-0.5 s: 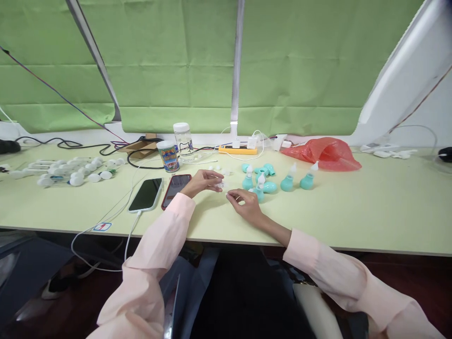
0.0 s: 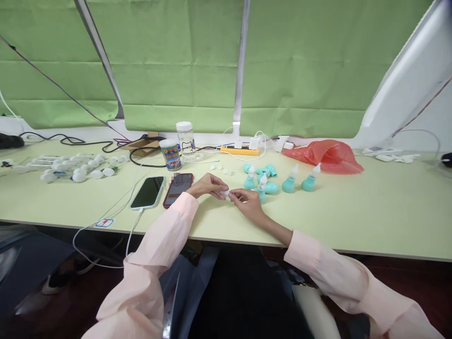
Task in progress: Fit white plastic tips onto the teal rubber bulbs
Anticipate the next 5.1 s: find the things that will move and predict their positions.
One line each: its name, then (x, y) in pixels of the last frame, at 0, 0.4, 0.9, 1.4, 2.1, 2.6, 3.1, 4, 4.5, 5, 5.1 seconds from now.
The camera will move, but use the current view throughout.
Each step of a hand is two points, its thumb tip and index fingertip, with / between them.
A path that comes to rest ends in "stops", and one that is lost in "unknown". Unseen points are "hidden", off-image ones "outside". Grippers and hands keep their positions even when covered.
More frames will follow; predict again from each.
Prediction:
teal rubber bulb: (247, 169) (247, 169) (247, 169) (247, 169) (247, 169) (247, 169) (247, 169) (247, 169) (247, 169) (242, 154) (239, 157)
clear plastic collar: (225, 194) (227, 196) (227, 198) (227, 197) (229, 192) (230, 194) (230, 193) (232, 194) (232, 199) (235, 190) (237, 191)
left hand: (229, 190)/(229, 190) (229, 192)/(229, 191) (229, 192)/(229, 191) (229, 194)/(229, 192) (227, 189)/(230, 185) (228, 190)/(231, 187) (227, 191)/(230, 188) (229, 194)/(233, 186) (245, 164)/(255, 158) (247, 159)/(247, 154) (240, 151)/(241, 151)
right hand: (231, 195)/(228, 195) (231, 195)/(227, 198) (229, 196)/(228, 197) (229, 197)/(229, 197) (228, 197)/(228, 192) (229, 198)/(228, 196) (230, 197)/(229, 195) (230, 199)/(229, 192) (231, 204)/(230, 199) (235, 196)/(236, 189) (235, 196)/(237, 188)

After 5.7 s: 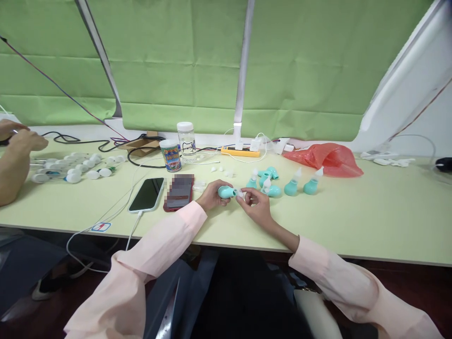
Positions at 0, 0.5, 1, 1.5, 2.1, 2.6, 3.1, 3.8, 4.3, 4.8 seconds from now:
teal rubber bulb: (226, 192) (223, 195) (224, 196) (225, 195) (227, 195) (227, 194) (229, 196) (241, 203) (247, 206) (252, 203)
left hand: (229, 185)/(233, 188) (229, 188)/(231, 192) (232, 207)/(234, 197) (235, 206)/(235, 197) (238, 206)/(236, 195) (240, 203)/(235, 192) (239, 204)/(239, 195) (219, 172)/(220, 164) (215, 172)/(218, 167) (232, 184)/(237, 178)
right hand: (239, 198)/(241, 193) (237, 201)/(238, 195) (239, 208)/(234, 201) (239, 204)/(235, 200) (240, 199)/(239, 202) (241, 196)/(239, 199) (242, 197)/(241, 195) (244, 197)/(242, 193) (241, 200)/(238, 192) (241, 200)/(238, 190)

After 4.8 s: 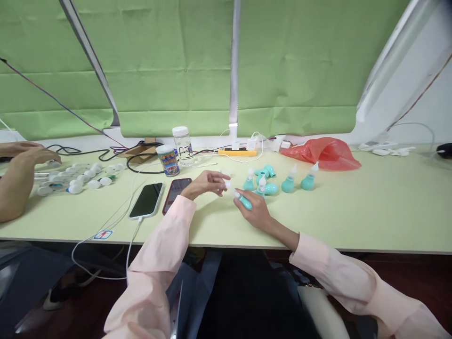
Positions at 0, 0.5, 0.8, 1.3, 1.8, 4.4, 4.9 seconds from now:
teal rubber bulb: (245, 202) (244, 206) (244, 207) (246, 204) (247, 207) (305, 193) (305, 193)
clear plastic collar: (237, 195) (236, 199) (236, 200) (236, 202) (238, 197) (314, 185) (314, 185)
white plastic tip: (228, 186) (229, 196) (229, 198) (231, 199) (232, 193) (319, 178) (319, 178)
left hand: (227, 185)/(232, 178) (226, 196)/(230, 193) (226, 199)/(230, 197) (227, 199)/(232, 196) (230, 193)/(234, 191) (223, 175)/(226, 170) (221, 176)/(223, 172)
right hand: (237, 200)/(234, 190) (237, 203)/(235, 196) (237, 206)/(234, 198) (236, 205)/(235, 209) (236, 200)/(238, 208) unknown

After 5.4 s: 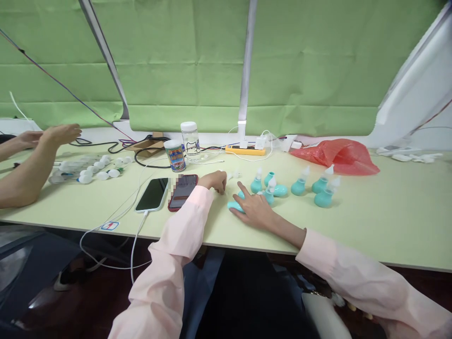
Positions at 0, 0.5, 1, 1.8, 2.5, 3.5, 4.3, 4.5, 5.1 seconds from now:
teal rubber bulb: (241, 195) (249, 202) stops
clear plastic collar: hidden hidden hidden (239, 173) (254, 191) (252, 189) (251, 190) (252, 190) (255, 186)
left hand: (222, 194)/(223, 193) (230, 172)/(235, 167) (236, 178)/(240, 173) (237, 181)/(241, 177) (240, 189)/(240, 185) (245, 191)/(248, 185) (245, 191)/(245, 189) (245, 191)/(243, 190) (251, 187)/(252, 186)
right hand: (233, 210)/(236, 199) (231, 209)/(236, 199) (233, 207)/(236, 200) (237, 202)/(236, 189) (251, 195)/(256, 191) (252, 194)/(254, 187) (250, 193)/(254, 190) (250, 193)/(255, 190) (255, 187)/(262, 187)

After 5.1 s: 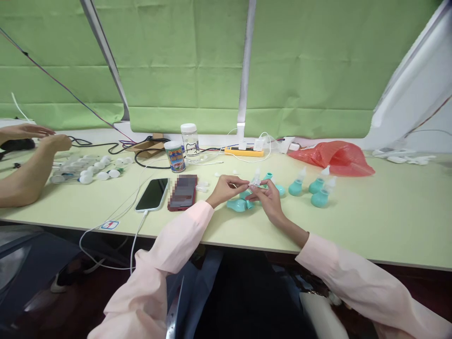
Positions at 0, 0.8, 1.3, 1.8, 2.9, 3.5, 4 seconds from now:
teal rubber bulb: (237, 204) (237, 204) (237, 204) (240, 203) (233, 184) stops
clear plastic collar: (253, 186) (254, 186) (254, 187) (254, 187) (245, 196) (245, 192) (249, 191)
left hand: (249, 186)/(250, 185) (251, 192)/(252, 184) (250, 193)/(254, 183) (242, 213)/(241, 202) (244, 182)/(239, 183) (245, 185)/(241, 180) (244, 192)/(241, 185)
right hand: (253, 187)/(260, 187) (251, 189)/(258, 189) (252, 190)/(257, 189) (252, 191)/(253, 189) (244, 200)/(241, 199) (247, 192)/(245, 196) (247, 195)/(243, 194)

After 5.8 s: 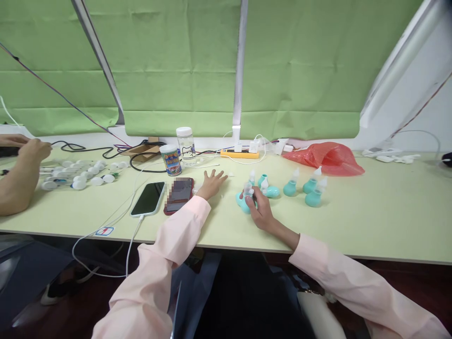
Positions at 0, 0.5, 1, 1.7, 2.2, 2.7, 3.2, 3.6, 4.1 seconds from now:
teal rubber bulb: (246, 204) (251, 201) (251, 202) (250, 201) (253, 201) (260, 211) (257, 210) stops
clear plastic collar: (249, 191) (246, 192) (244, 192) (244, 192) (243, 196) (244, 199) (244, 198) stops
white plastic tip: (224, 178) (233, 177) (239, 188) (239, 189) (238, 195) (239, 197) (239, 196) (239, 192) (238, 191)
left hand: (217, 183)/(228, 178) (232, 176)/(235, 174) (236, 184)/(238, 185) (239, 187)/(239, 187) (236, 193)/(236, 193) (235, 198)/(238, 196) (237, 196)/(239, 194) (237, 194)/(239, 192) (237, 192)/(240, 190)
right hand: (247, 197)/(244, 196) (245, 198)/(242, 195) (243, 198)/(241, 198) (242, 197)/(240, 200) (242, 201)/(247, 209) (244, 203)/(242, 208) (242, 201)/(243, 208) (242, 198)/(244, 208) (243, 195)/(240, 201)

